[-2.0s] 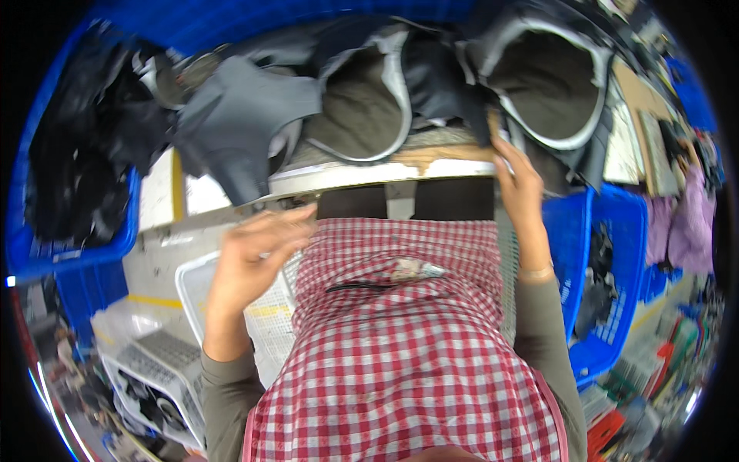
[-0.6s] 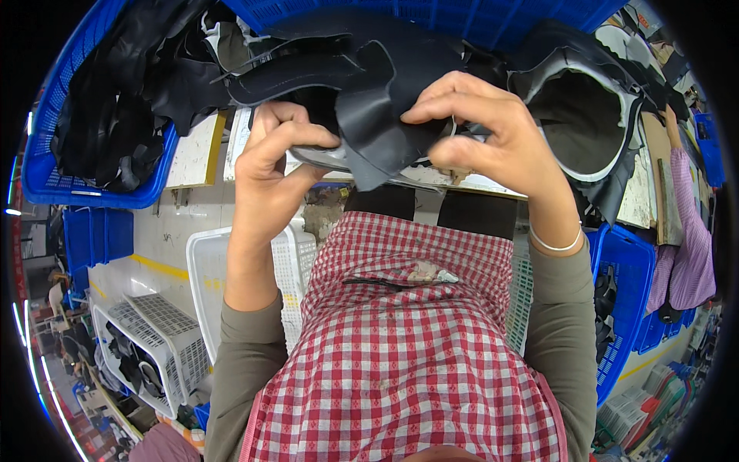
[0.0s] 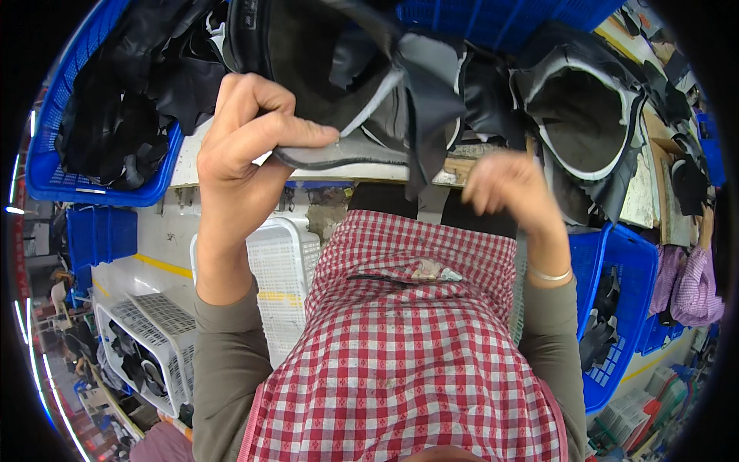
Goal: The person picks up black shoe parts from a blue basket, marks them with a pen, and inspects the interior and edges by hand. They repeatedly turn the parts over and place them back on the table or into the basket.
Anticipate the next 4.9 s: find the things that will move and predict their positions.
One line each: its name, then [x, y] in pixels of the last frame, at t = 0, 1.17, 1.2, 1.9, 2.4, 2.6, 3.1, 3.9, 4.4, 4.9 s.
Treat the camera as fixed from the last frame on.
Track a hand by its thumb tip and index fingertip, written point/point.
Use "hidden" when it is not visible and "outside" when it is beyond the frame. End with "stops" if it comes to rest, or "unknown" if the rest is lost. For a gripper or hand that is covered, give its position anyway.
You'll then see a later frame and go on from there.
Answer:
black leather boot upper: [352, 81] [367, 108] [366, 108] [362, 107] [409, 69] [397, 61] [368, 76] [384, 90] [362, 112] [376, 188]
left hand: [297, 153]/[330, 125] [331, 186]/[332, 153] [329, 189]/[330, 155] [309, 155]/[326, 139] [400, 183]/[428, 153] [410, 139]/[444, 117] [401, 138]/[404, 136] [370, 157]/[382, 132] [344, 154]/[381, 145] [262, 174]/[265, 176]
right hand: [468, 167]/[454, 179] [407, 145]/[397, 129] [407, 147]/[397, 131] [402, 160]/[385, 137] [461, 72]/[447, 72] [468, 73]/[444, 72] [448, 109]/[435, 112] [419, 101]/[409, 100] [395, 117]/[389, 113] [435, 220]/[442, 200]

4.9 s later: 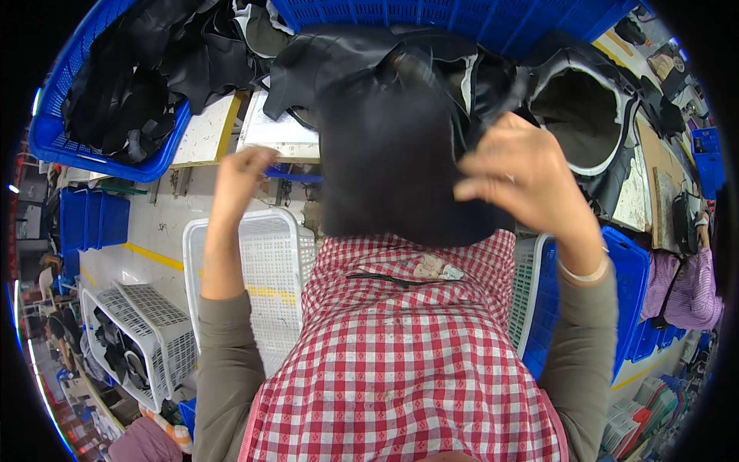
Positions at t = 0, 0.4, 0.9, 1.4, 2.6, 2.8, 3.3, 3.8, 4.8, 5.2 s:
black leather boot upper: [398, 156] [433, 212] [439, 213] [447, 206] [447, 206] [446, 206] [439, 246] [454, 250] [449, 245] [446, 246]
left hand: [273, 151]/[274, 155] [397, 213]/[392, 234] [354, 211]/[362, 188] [410, 243]/[422, 231] [430, 236]/[431, 232] [430, 232]/[426, 230] [425, 230]/[421, 227] [434, 226]/[443, 228] [430, 239]/[427, 218] [433, 237]/[424, 218]
right hand: [455, 187]/[462, 169] [453, 264]/[461, 262] [442, 267]/[445, 266] [439, 247]/[451, 236] [435, 243]/[446, 241] [453, 241]/[452, 237] [433, 253]/[460, 254] [460, 266]/[461, 254] [456, 257]/[460, 246] [440, 246]/[456, 234]

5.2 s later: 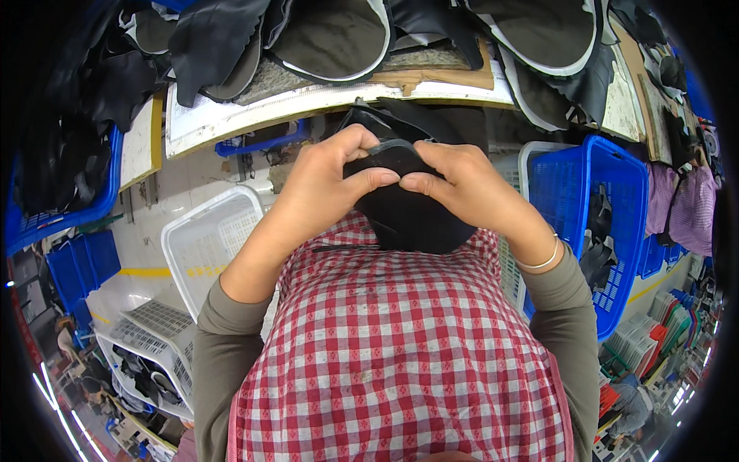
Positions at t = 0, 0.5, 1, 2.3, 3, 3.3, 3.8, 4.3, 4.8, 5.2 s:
black leather boot upper: [410, 185] [408, 181] [408, 180] [253, 177] [391, 184] [350, 169] [376, 152] [371, 179] [393, 151] [402, 141]
left hand: [390, 178]/[376, 158] [384, 173]/[377, 158] [386, 171]/[387, 158] [178, 77]/[192, 112] [344, 210]/[339, 155] [295, 144]/[294, 138] [377, 162]/[380, 153] [349, 238]/[361, 216] [408, 191]/[401, 184] [376, 126]/[385, 101]
right hand: [402, 187]/[419, 169] [409, 177]/[423, 166] [401, 178]/[418, 166] [494, 73]/[482, 49] [451, 168]/[439, 152] [441, 186]/[443, 159] [448, 197]/[456, 170] [457, 236]/[452, 207] [463, 182]/[470, 177] [428, 173]/[429, 169]

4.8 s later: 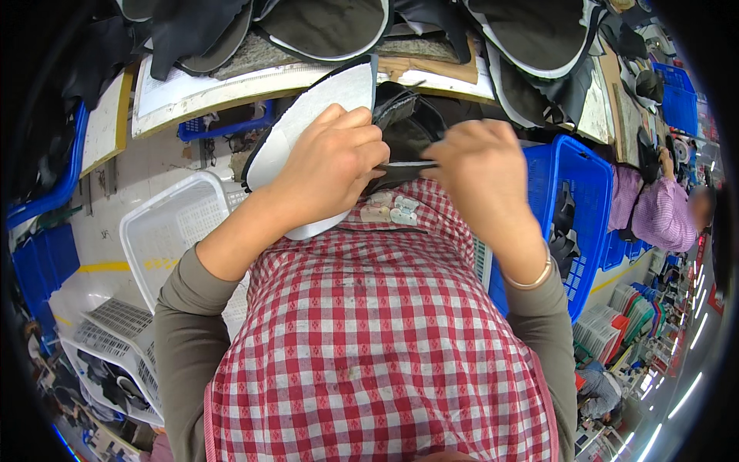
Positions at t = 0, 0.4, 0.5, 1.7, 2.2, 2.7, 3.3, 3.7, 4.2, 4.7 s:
black leather boot upper: [364, 133] [375, 123] [398, 114] [359, 150] [358, 153] [356, 151] [357, 154] [355, 146] [357, 143] [361, 140]
left hand: [377, 174]/[371, 167] [350, 106]/[362, 81] [356, 111]/[367, 99] [354, 134]/[361, 127] [353, 137]/[361, 133] [352, 136]/[363, 131] [352, 141]/[363, 135] [340, 149]/[341, 139] [366, 152]/[365, 146] [359, 145]/[361, 134]
right hand: [433, 167]/[442, 163] [399, 156]/[400, 152] [380, 145]/[386, 146] [387, 150]/[389, 134] [383, 146]/[395, 132] [380, 144]/[390, 129] [380, 142]/[392, 129] [393, 149]/[406, 123] [383, 146]/[394, 114] [393, 132]/[407, 123]

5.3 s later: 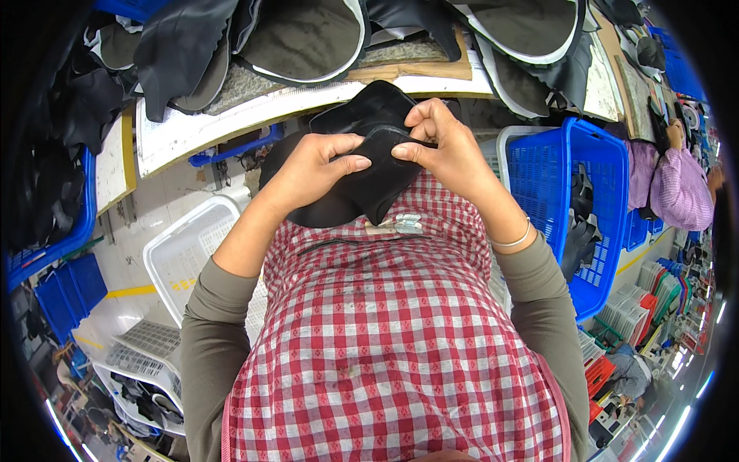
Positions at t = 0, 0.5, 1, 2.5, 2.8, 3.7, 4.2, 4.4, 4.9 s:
black leather boot upper: [364, 159] [361, 164] [355, 165] [350, 164] [129, 186] [80, 145] stops
black leather boot upper: [185, 55] [185, 55] [185, 55] [185, 55] [185, 55] [185, 55] [137, 19] [135, 6] [220, 41]
left hand: [367, 166]/[370, 155] [374, 157]/[373, 146] [373, 133]/[377, 139] [358, 193]/[356, 177] [105, 246]/[91, 238] [80, 191]/[78, 201] unknown
right hand: [393, 150]/[410, 123] [382, 157]/[396, 141] [376, 164]/[396, 142] [394, 173]/[411, 161] [374, 120]/[389, 88] [372, 133]/[373, 131] [361, 163]/[357, 148] [313, 109]/[291, 45] [312, 59]/[296, 45]

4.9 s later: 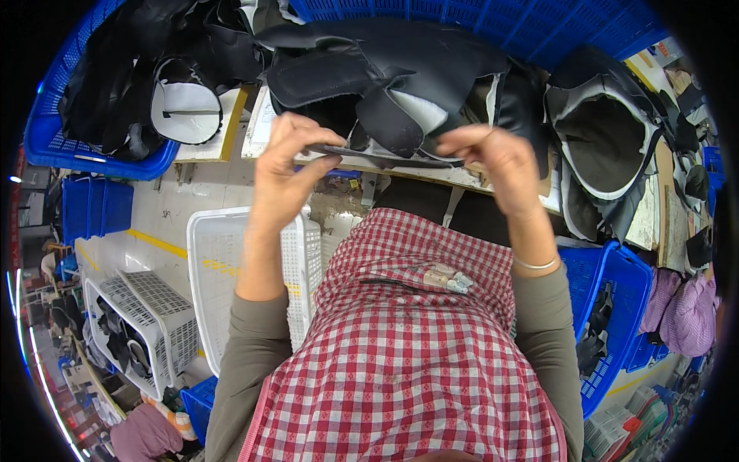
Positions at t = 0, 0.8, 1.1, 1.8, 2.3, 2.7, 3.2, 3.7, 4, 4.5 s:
black leather boot upper: [381, 90] [404, 105] [433, 105] [448, 112] [432, 129] [421, 138] [450, 104] [485, 58] [519, 55] [488, 73]
left hand: [332, 163]/[339, 143] [343, 168]/[358, 161] [351, 134]/[358, 120] [375, 160]/[401, 148] [376, 190]/[389, 171] [384, 215]/[393, 189] [396, 141]/[417, 131] [453, 148]/[475, 130] [478, 127]/[500, 111] [453, 96]/[477, 90]
right hand: [455, 151]/[443, 131] [462, 123]/[457, 107] [544, 120]/[527, 114] [460, 148]/[455, 138] [451, 177]/[448, 165] [456, 189]/[454, 178] [463, 177]/[463, 161] [523, 94]/[516, 86] [544, 81]/[530, 79] [512, 94]/[502, 90]

